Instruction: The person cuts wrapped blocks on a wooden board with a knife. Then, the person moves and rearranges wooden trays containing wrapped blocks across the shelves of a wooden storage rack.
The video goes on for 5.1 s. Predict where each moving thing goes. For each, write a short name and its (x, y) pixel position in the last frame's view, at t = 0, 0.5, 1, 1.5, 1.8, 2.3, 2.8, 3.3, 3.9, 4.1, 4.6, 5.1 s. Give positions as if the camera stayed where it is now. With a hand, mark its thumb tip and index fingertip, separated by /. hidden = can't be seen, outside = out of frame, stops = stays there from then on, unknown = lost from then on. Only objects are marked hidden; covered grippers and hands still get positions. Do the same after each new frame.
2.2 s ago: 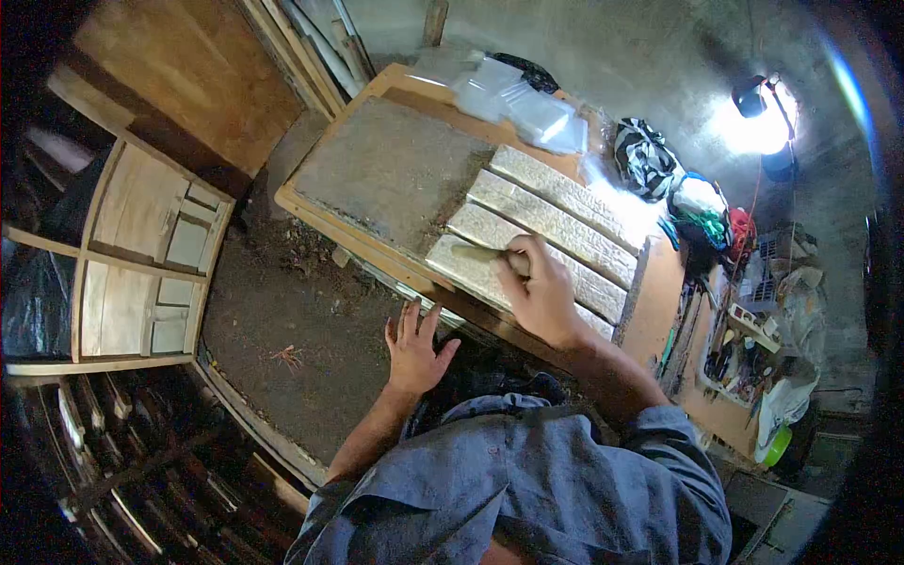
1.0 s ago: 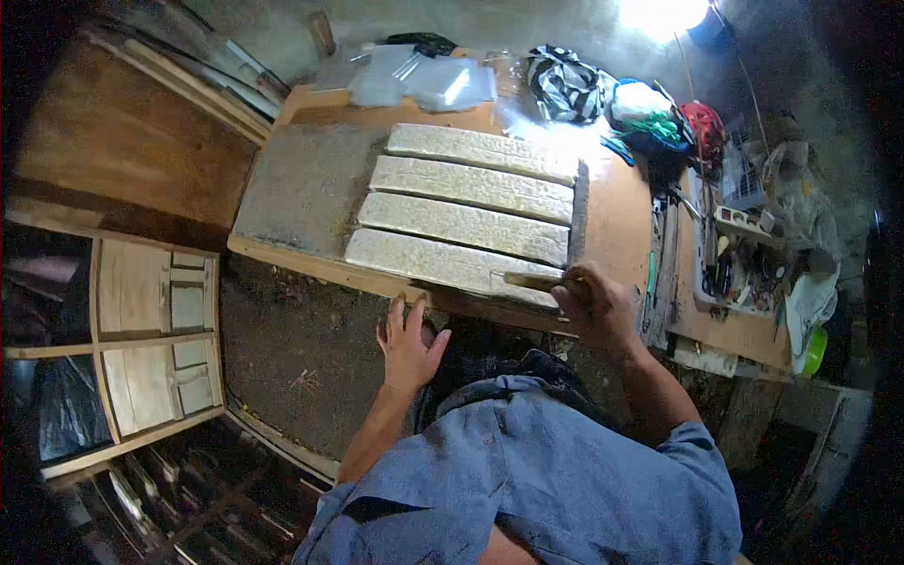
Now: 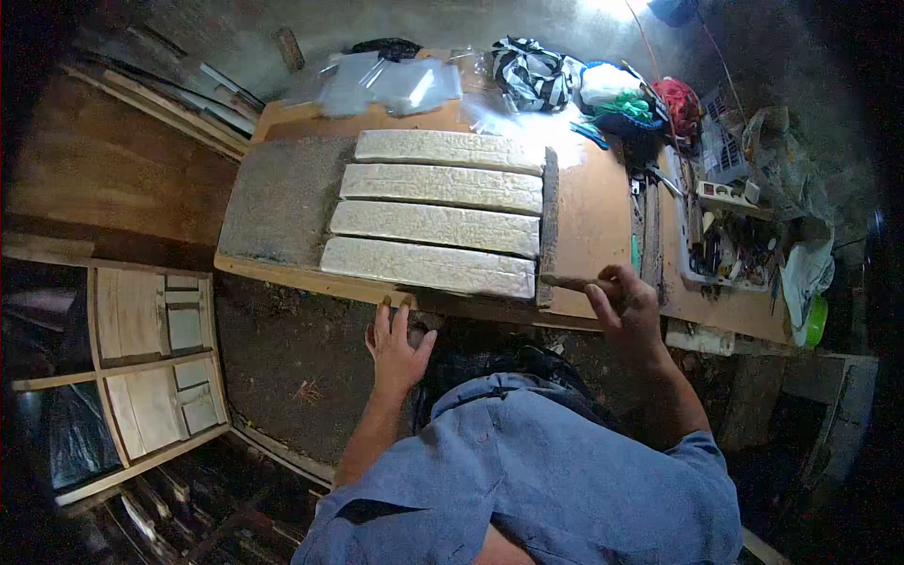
small knife: (579, 284) (555, 239) (476, 226) (406, 217) (376, 199) (371, 199) (486, 205) (550, 231) (591, 234) (577, 200) (506, 168) (424, 175)
left hand: (432, 336)/(405, 301) (421, 342)/(392, 309) (381, 295)/(353, 265) (386, 295)/(358, 262) (382, 296)/(355, 264) (380, 327)/(349, 296) (387, 329)/(356, 296) (406, 321)/(375, 289) (405, 319)/(374, 288) (403, 321)/(370, 291) (386, 325)/(353, 296) unknown
right hand: (598, 284)/(607, 278) (560, 246)/(578, 234) (486, 237)/(501, 219) (415, 225)/(427, 205) (388, 205)/(400, 186) (380, 205)/(387, 188) (499, 211)/(513, 199) (566, 235)/(581, 228) (600, 236)/(613, 231) (591, 198)/(603, 192) (513, 178)/(529, 167) (438, 178)/(449, 162)

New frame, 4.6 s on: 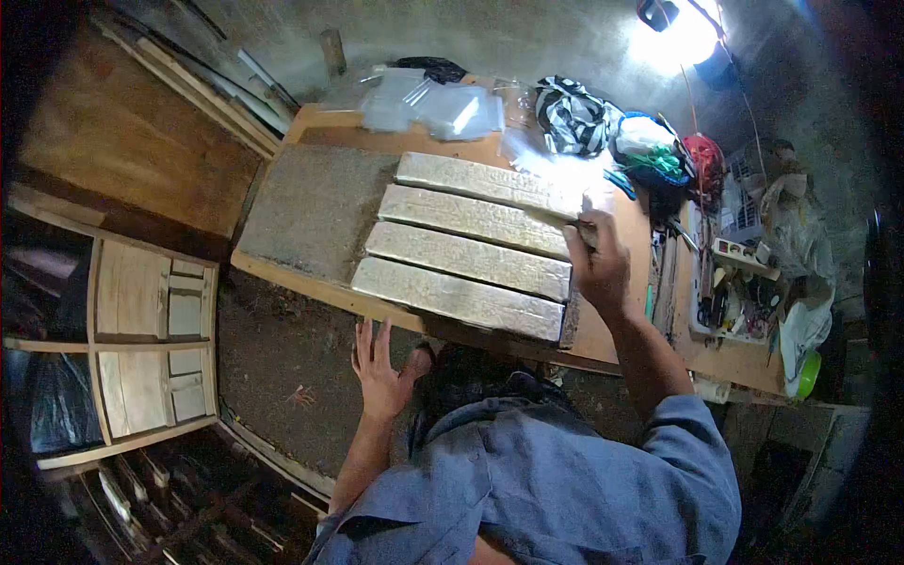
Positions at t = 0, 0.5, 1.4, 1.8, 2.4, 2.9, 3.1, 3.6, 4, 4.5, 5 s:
small knife: (559, 220) (479, 214) (402, 178) (480, 193) (569, 232) (611, 254) (617, 245) (592, 186) (535, 164) (459, 160) (415, 143)
right hand: (565, 231)/(580, 222) (493, 220)/(505, 205) (409, 183)/(422, 169) (490, 197)/(504, 188) (587, 234)/(598, 229) (629, 253)/(638, 251) (637, 239)/(644, 241) (602, 189)/(613, 185) (541, 170)/(553, 161) (469, 164)/(479, 148) (420, 148)/(432, 132)

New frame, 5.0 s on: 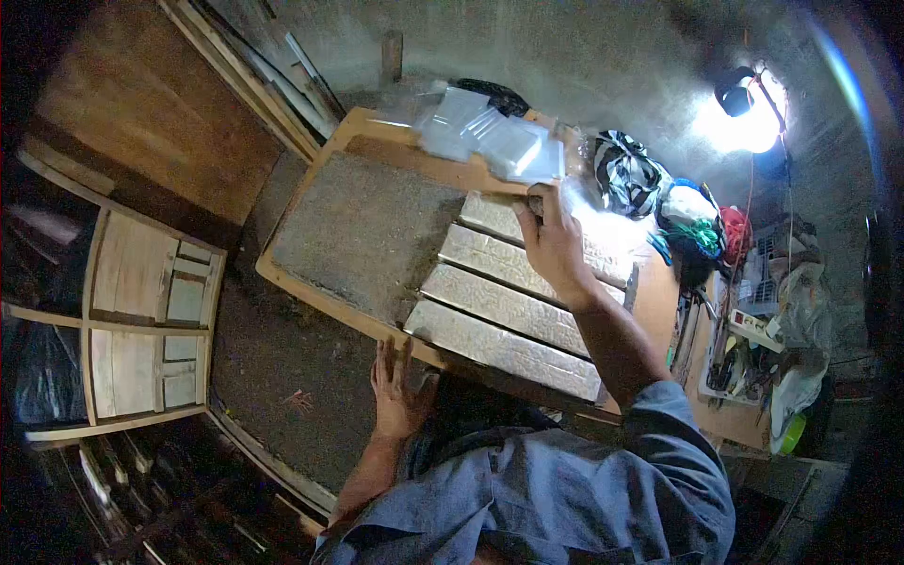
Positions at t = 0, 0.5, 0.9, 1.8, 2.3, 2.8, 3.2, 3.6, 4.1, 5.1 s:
small knife: (510, 201) (581, 229) (623, 260) (651, 264) (641, 313) (571, 285) (529, 313) (607, 344) (661, 374) hidden
left hand: (434, 379)/(410, 340) (435, 377)/(409, 340) (451, 380)/(427, 343) (463, 397)/(438, 361) unknown
right hand: (515, 208)/(530, 193) (597, 230)/(608, 227) (639, 265)/(648, 262) (656, 270)/(666, 264) (656, 319)/(668, 309) (584, 291)/(596, 277) (547, 318)/(559, 301) (622, 353)/(631, 342) (680, 381)/(687, 378) (602, 314)/(612, 297)

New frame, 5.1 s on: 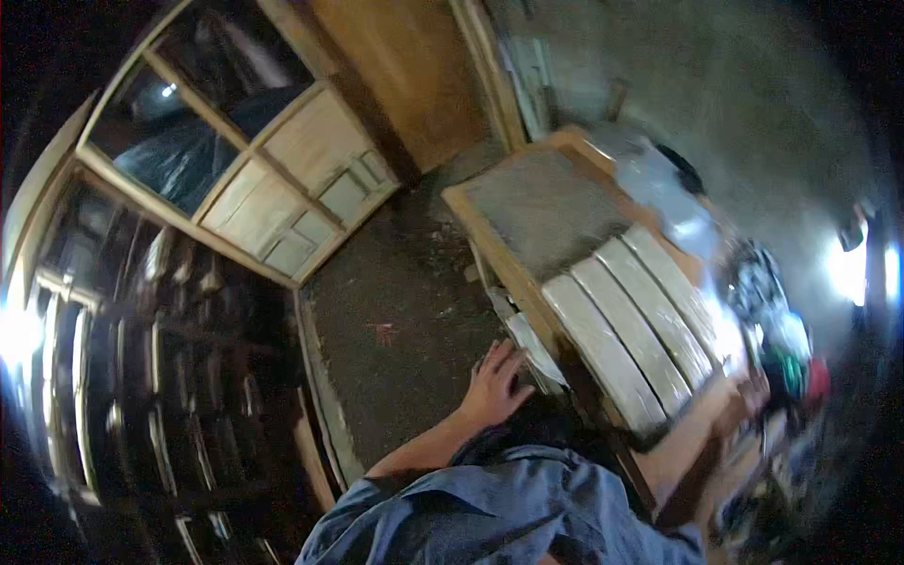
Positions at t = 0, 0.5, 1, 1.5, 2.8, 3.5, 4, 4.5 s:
left hand: (529, 389)/(524, 349) (499, 406)/(486, 370) (469, 419)/(456, 386) (403, 451)/(393, 433) (399, 500)/(395, 502) (350, 504)/(355, 508) (337, 499)/(343, 504) (295, 456)/(300, 465)
right hand: (685, 370)/(699, 360) (623, 375)/(634, 364) (603, 403)/(617, 391) (575, 380)/(589, 363) (465, 357)/(468, 349) (327, 396)/(333, 390) (315, 386)/(323, 382) (298, 333)/(302, 332)

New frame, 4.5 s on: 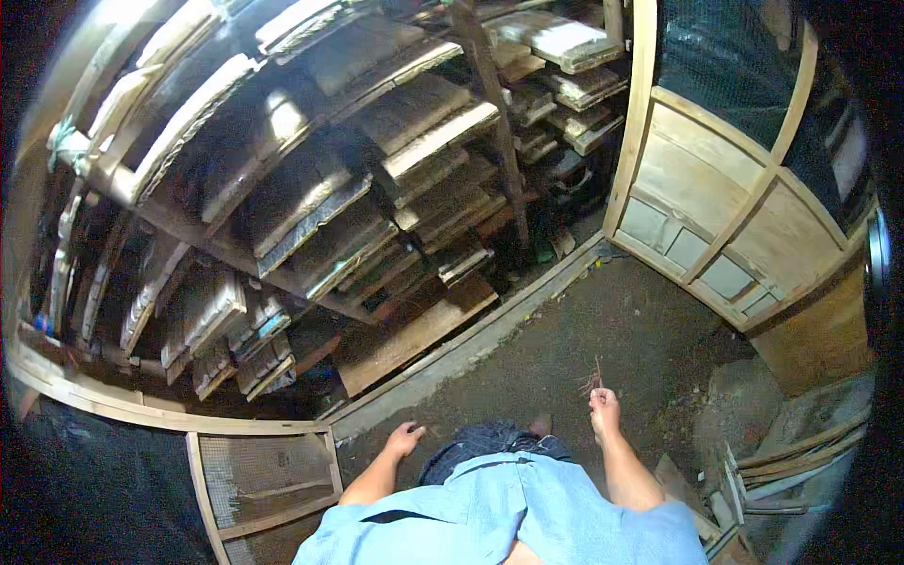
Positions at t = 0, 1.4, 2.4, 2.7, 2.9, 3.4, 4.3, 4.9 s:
wooden tray of wrapped soybean blocks: (455, 215) (455, 215) (463, 215) (464, 218) (470, 215) (480, 219) (491, 240) (491, 222)
left hand: (425, 429)/(413, 422) (434, 258)/(429, 259) (445, 252)/(441, 249) (428, 249)/(436, 252) (413, 248)/(435, 252) (419, 236)/(439, 234) (427, 244)/(447, 239) (431, 236)/(462, 236)
right hand: (591, 393)/(592, 391) (475, 225)/(485, 231) (479, 213)/(477, 211) (482, 223)/(481, 219) (486, 221)/(488, 218) (503, 233)/(501, 229) (547, 296)/(546, 295) (561, 281)/(556, 273)

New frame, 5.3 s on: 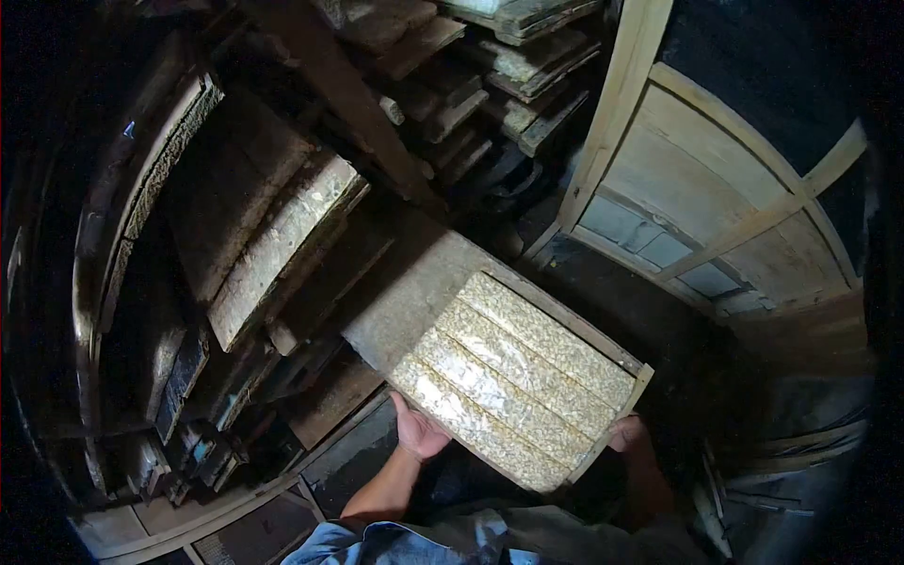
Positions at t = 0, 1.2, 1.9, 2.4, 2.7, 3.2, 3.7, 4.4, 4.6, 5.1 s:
wooden tray of wrapped soybean blocks: (480, 350) (462, 322) (472, 319) (511, 312) (506, 251) (337, 36) (308, 14) (318, 3) (312, 13) (289, 8)
left hand: (388, 392)/(447, 379) (389, 370)/(459, 377) (407, 413)/(429, 392) (421, 423)/(445, 379) (377, 333)/(396, 295) (247, 76)/(261, 47) (238, 42)/(245, 26) (223, 60)/(260, 36) (235, 44)/(263, 34) (246, 19)/(253, 15)
right hand: (616, 428)/(599, 397) (620, 438)/(609, 413) (592, 447)/(592, 420) (662, 436)/(668, 400) (687, 382)/(690, 339) (564, 62)/(541, 35) outside outside outside outside

